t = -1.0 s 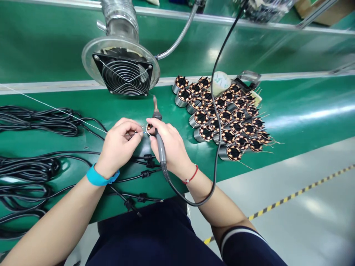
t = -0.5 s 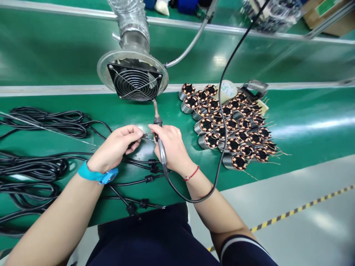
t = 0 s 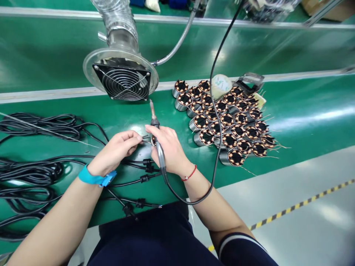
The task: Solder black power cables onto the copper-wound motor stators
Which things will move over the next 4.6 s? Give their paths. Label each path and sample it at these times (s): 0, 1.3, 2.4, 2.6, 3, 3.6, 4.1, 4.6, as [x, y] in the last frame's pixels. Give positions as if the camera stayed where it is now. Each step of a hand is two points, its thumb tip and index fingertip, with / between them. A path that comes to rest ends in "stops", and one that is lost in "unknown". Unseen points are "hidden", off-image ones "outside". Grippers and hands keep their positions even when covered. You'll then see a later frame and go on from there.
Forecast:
soldering iron: [159, 148] [169, 143] [194, 147] [203, 148] [172, 139] [157, 146] [153, 150] [155, 150]
copper-wound motor stator: [155, 140] [103, 108] [100, 106] stops
copper-wound motor stator: [203, 138] [203, 138] [202, 139] [202, 139] [149, 138] [147, 143] [143, 148] [146, 146]
bundled black power cable: [44, 122] [8, 124] [30, 122] stops
thin silver solder wire: [53, 134] outside [68, 129] [62, 128] [43, 123] [39, 125] [29, 125] [26, 118]
left hand: [144, 138]/[141, 145] [43, 90]/[69, 90] [144, 148]/[143, 154] [144, 148]/[143, 154] [139, 140]/[137, 141] [137, 139]/[136, 143] [133, 134]/[135, 139] [138, 140]/[141, 147]
right hand: [155, 147]/[145, 128] [159, 137]/[156, 124] [191, 144]/[187, 133] [200, 144]/[198, 134] [171, 142]/[160, 124] [149, 151]/[144, 132] [146, 157]/[139, 138] [145, 154]/[142, 135]

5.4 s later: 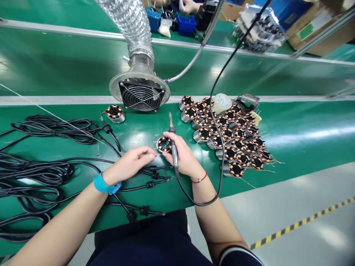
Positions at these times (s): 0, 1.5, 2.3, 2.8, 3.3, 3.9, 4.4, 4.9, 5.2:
soldering iron: [174, 150] [179, 154] [181, 153] [180, 154] [176, 161] [176, 150] [192, 162] stops
left hand: [156, 157]/[157, 159] [155, 155]/[157, 160] [149, 147]/[155, 159] [153, 151]/[153, 166] [155, 161]/[155, 172] [147, 148]/[145, 151] [147, 144]/[146, 148] stops
right hand: [163, 154]/[165, 134] [164, 153]/[171, 138] [164, 152]/[170, 138] [161, 154]/[170, 136] [159, 164]/[163, 151] [166, 148]/[168, 133] [176, 157]/[174, 149] [175, 156]/[172, 150] [173, 157]/[171, 151]

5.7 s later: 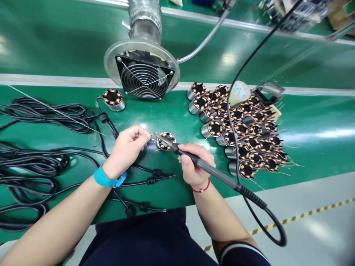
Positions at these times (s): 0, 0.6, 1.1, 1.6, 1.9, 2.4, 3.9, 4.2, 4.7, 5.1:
soldering iron: [201, 163] [199, 164] [198, 165] [199, 166] [199, 164] [198, 162] [173, 147] [173, 148] [183, 153] [194, 180]
bundled black power cable: [49, 119] [49, 119] [49, 119] [49, 119] [48, 120] [48, 120] [34, 123] [38, 123] [43, 124] [52, 123]
thin silver solder wire: [64, 117] [64, 117] [64, 117] [64, 117] [64, 117] [64, 117] [57, 113] [64, 117] [70, 120] [78, 122]
right hand: [180, 155]/[178, 148] [180, 157]/[179, 149] [178, 158]/[176, 151] [179, 158]/[177, 151] [180, 156]/[179, 149] [179, 154]/[178, 145] [157, 140]/[161, 122] [159, 142]/[159, 125] [172, 145]/[172, 127] [176, 170]/[176, 160]

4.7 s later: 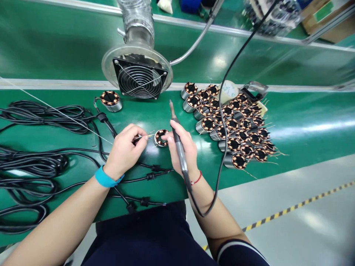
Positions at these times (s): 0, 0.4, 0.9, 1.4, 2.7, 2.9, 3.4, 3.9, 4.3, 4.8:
soldering iron: [179, 146] [190, 169] [187, 168] [187, 167] [167, 150] [169, 150] [168, 147] [185, 167] [186, 178] [185, 178]
bundled black power cable: [47, 123] [56, 121] [58, 121] [57, 121] [38, 123] [38, 123] [44, 123] [55, 123] [63, 124] [66, 125]
thin silver solder wire: [72, 119] [80, 121] [81, 121] [80, 120] [66, 103] [65, 104] [69, 114] [81, 118] [86, 121] [88, 123]
left hand: [145, 137]/[146, 139] [146, 136]/[147, 139] [145, 136]/[147, 139] [146, 136]/[147, 138] [148, 139]/[155, 139] [148, 140]/[153, 140] [145, 139]/[147, 141] stops
right hand: [168, 139]/[168, 122] [174, 162]/[173, 152] [172, 162]/[173, 152] [174, 162]/[175, 151] [157, 141]/[157, 125] [157, 139]/[156, 125] [158, 139]/[156, 125] [174, 161]/[178, 146] [172, 171]/[172, 162] [171, 171]/[173, 161]

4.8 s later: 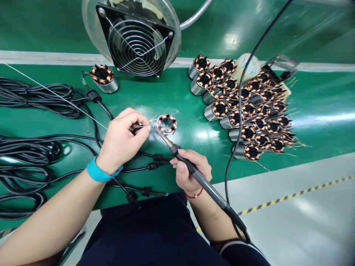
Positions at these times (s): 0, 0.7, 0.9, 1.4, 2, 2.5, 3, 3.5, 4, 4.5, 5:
soldering iron: [193, 171] [194, 170] [193, 163] [200, 168] [197, 148] [172, 128] [172, 132] [177, 131] [179, 132] [179, 133] [194, 127]
copper-wound motor stator: [166, 124] [166, 124] [166, 124] [166, 124] [166, 124] [163, 124] [163, 131] [164, 130] [164, 131] [164, 132] [135, 113]
bundled black power cable: [39, 103] [38, 103] [38, 102] [36, 103] [36, 104] [33, 107] [33, 105] [31, 105] [29, 105] [32, 104] [33, 104]
thin silver solder wire: [67, 100] [64, 99] [61, 98] [53, 96] [49, 94] [23, 97] stops
left hand: [145, 127]/[148, 129] [144, 128]/[149, 129] [145, 128]/[149, 129] [145, 127]/[149, 128] [147, 126]/[149, 128] [151, 128]/[152, 127] [151, 124]/[146, 130] [152, 124]/[148, 132] [156, 127]/[150, 133] [157, 128]/[158, 138] [110, 88]/[111, 92]
right hand: [175, 162]/[178, 151] [177, 162]/[181, 151] [178, 157]/[183, 144] [181, 159]/[185, 146] [179, 138]/[183, 114] [162, 129]/[157, 104] [162, 134]/[158, 113] [164, 134]/[162, 109] [168, 133]/[166, 108] [166, 127]/[162, 111] [183, 120]/[182, 102]

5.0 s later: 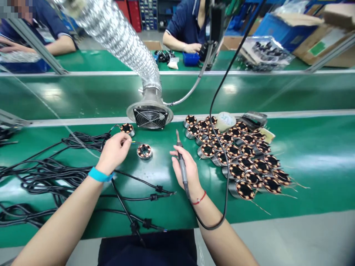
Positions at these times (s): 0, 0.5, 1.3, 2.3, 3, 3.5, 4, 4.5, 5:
soldering iron: [182, 164] [183, 165] [182, 160] [187, 153] [186, 153] [185, 152] [182, 158] [182, 163] [181, 162]
copper-wound motor stator: [127, 130] [123, 121] [78, 96] stops
copper-wound motor stator: [144, 151] [123, 130] [82, 102] stops
bundled black power cable: [86, 140] [86, 140] [86, 140] [55, 82] [45, 89] stops
bundled black power cable: [83, 145] [105, 149] [105, 149] [54, 92] [53, 93] [50, 89] [38, 100] stops
thin silver solder wire: [69, 132] [69, 132] [69, 132] [69, 132] [69, 132] [69, 132] [69, 132] [65, 166] [86, 173]
left hand: [132, 139]/[132, 140] [126, 126]/[127, 126] [88, 120]/[86, 126] [36, 66]/[22, 69] [62, 101]/[58, 103] [85, 98]/[84, 103] [40, 154]/[31, 157] [53, 181]/[71, 167] [93, 176]/[87, 180]
right hand: [174, 159]/[173, 148] [175, 157]/[173, 147] [173, 157]/[172, 148] [178, 150]/[183, 145] [179, 151]/[182, 147] [178, 150]/[181, 147] [172, 153]/[175, 147] stops

